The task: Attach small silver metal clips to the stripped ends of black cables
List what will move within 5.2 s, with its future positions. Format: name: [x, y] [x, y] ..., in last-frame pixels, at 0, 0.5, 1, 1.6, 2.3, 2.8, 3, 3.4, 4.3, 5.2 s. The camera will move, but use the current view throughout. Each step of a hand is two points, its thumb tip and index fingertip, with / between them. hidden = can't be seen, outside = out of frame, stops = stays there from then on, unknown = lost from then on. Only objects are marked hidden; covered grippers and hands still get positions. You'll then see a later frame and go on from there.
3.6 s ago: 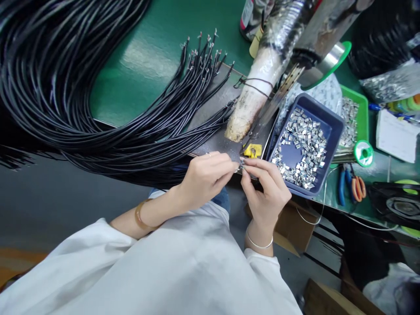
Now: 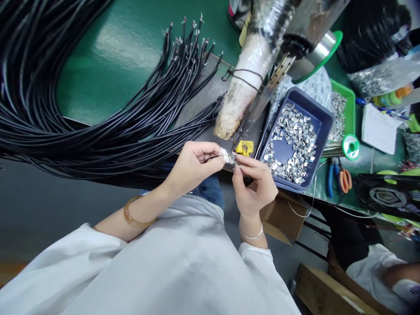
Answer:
small silver metal clip: [234, 161] [236, 152] [235, 154] [237, 157] [235, 152] stops
left hand: [230, 163]/[228, 165] [235, 156]/[233, 157] [231, 156]/[231, 158] [228, 159]/[225, 164] [231, 155]/[230, 159] [233, 157]/[228, 160] [231, 156]/[230, 160] [231, 157]/[230, 159] [231, 156]/[230, 160] [228, 159]/[234, 158]
right hand: [235, 169]/[236, 170] [235, 160]/[237, 160] [232, 162]/[234, 162] [238, 166]/[240, 166] [233, 161]/[235, 162] [234, 163]/[237, 164] [234, 163]/[237, 166] [235, 164]/[237, 167] [237, 164]/[238, 164] [235, 159]/[236, 160]

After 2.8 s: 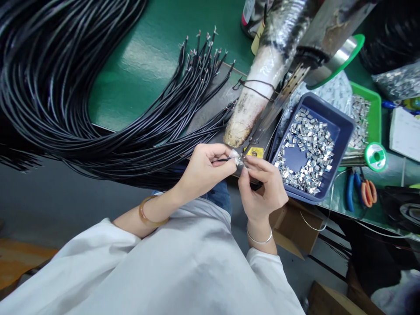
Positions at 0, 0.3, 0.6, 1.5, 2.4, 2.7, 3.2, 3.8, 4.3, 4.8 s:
black cable with stripped end: [223, 159] [224, 159] [223, 160] [223, 162] [218, 166] [217, 165] [217, 171] [216, 164] [221, 159] [220, 161]
small silver metal clip: [244, 162] [246, 162] [244, 163] [246, 163] [245, 161] [244, 161] [240, 170] [244, 165] stops
left hand: [242, 165]/[237, 167] [240, 163]/[239, 167] [240, 164]/[239, 166] [240, 163]/[239, 167] [237, 166]/[243, 166] [235, 166]/[243, 166] [235, 173]/[243, 174] [237, 168]/[237, 169] [240, 161]/[239, 165] [238, 163]/[234, 170]

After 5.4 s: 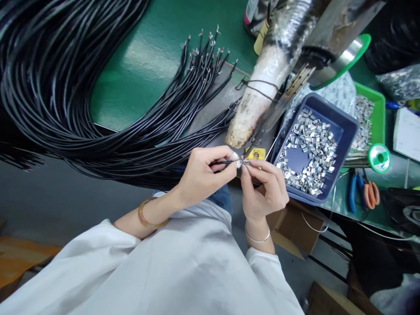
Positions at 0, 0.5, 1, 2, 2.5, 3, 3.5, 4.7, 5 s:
bundle of black cables: [136, 141] [136, 141] [136, 141] [136, 141] [136, 141] [133, 146] [83, 133] [126, 147] [135, 142]
left hand: [237, 164]/[234, 171] [236, 166]/[238, 165] [233, 166]/[238, 167] [237, 163]/[236, 169] [238, 167]/[235, 172] [176, 160]/[154, 97] [122, 141]/[110, 104] [205, 112]/[214, 107] [213, 127]/[211, 132]
right hand: [244, 166]/[245, 168] [246, 165]/[247, 166] [245, 165]/[246, 166] [245, 166]/[247, 167] [241, 171]/[243, 171] [294, 170]/[298, 174] [301, 175]/[301, 175] [293, 157]/[296, 160] [299, 158]/[301, 163]

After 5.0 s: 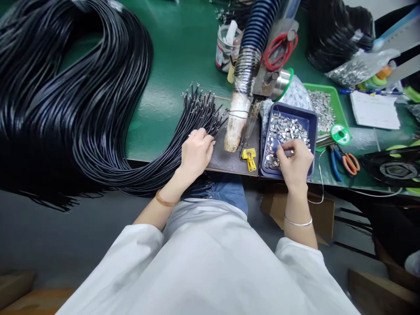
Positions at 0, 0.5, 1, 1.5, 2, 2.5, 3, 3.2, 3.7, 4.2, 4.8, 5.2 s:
black cable with stripped end: [214, 136] [233, 210] [225, 169] [231, 169] [227, 166] [225, 163] [226, 160] [225, 160] [226, 162] stops
small silver metal clip: hidden [280, 151] [243, 164] [243, 165] [249, 161] [241, 162] stops
left hand: [213, 142]/[213, 145] [237, 223]/[248, 230] [241, 171]/[233, 172] [242, 170]/[240, 174] [245, 168]/[237, 170] [244, 164]/[238, 166] [241, 161]/[238, 163] [239, 159]/[238, 163] [239, 161]/[240, 162] [240, 167]/[239, 168] [238, 163]/[236, 167] [238, 161]/[236, 165]
right hand: [280, 148]/[282, 152] [283, 153]/[285, 158] [248, 169]/[245, 170] [245, 168]/[243, 170] [257, 170]/[252, 168] [247, 170]/[244, 172] [244, 166]/[245, 168] [244, 165]/[243, 167] [243, 165]/[242, 165] [247, 163]/[247, 165] [243, 166]/[241, 167] [243, 164]/[242, 164]

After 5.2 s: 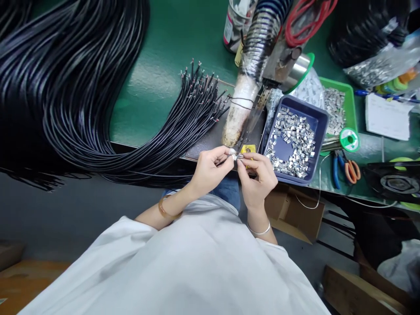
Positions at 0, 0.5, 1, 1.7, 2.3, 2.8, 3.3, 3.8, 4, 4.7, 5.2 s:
black cable with stripped end: [222, 160] [223, 164] [220, 169] [219, 159] [222, 157] [223, 161] [214, 188] hidden hidden hidden hidden
small silver metal clip: [239, 157] [241, 164] [236, 171] [240, 161] [240, 156] [240, 161] [227, 194] hidden hidden hidden hidden
black cable with stripped end: hidden hidden hidden hidden hidden hidden hidden [202, 141] [194, 143] [219, 165] [223, 168]
left hand: [235, 158]/[232, 161] [235, 169]/[235, 163] [237, 176]/[232, 175] [240, 161]/[231, 165] [238, 158]/[237, 158] [239, 163]/[236, 164] [223, 189]/[225, 191] [202, 141]/[207, 140] [202, 147]/[199, 141] [240, 169]/[231, 172] [238, 169]/[236, 171]
right hand: [240, 161]/[239, 161] [255, 168]/[256, 166] [236, 173]/[235, 175] [242, 169]/[244, 168] [240, 163]/[239, 162] [243, 167]/[243, 168] [295, 162]/[299, 159] [275, 145]/[276, 147] [284, 150]/[285, 152] [243, 166]/[240, 166] [242, 167]/[239, 167]

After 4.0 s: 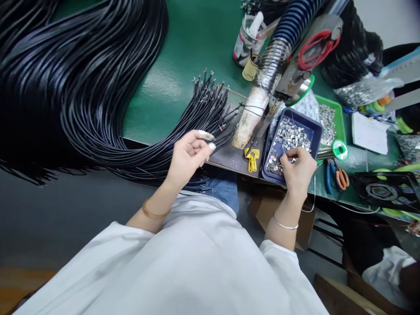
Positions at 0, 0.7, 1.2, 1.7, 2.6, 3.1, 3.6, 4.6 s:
black cable with stripped end: [209, 143] [229, 165] [231, 168] [231, 169] [230, 164] [230, 162] [231, 158] [231, 154]
small silver metal clip: hidden [247, 164] [247, 166] [247, 168] [257, 163] [247, 165] [248, 159] [248, 156]
left hand: [216, 147]/[213, 142] [249, 169]/[239, 172] [246, 169]/[243, 171] [250, 172]/[239, 181] [243, 170]/[241, 171] [246, 165]/[244, 166] [246, 162]/[245, 162] [249, 159]/[244, 159]
right hand: [285, 156]/[286, 157] [250, 167]/[248, 167] [250, 168]/[247, 168] [248, 172]/[247, 173] [263, 172]/[261, 169] [251, 171]/[253, 173] [250, 167]/[250, 169] [249, 164]/[249, 164]

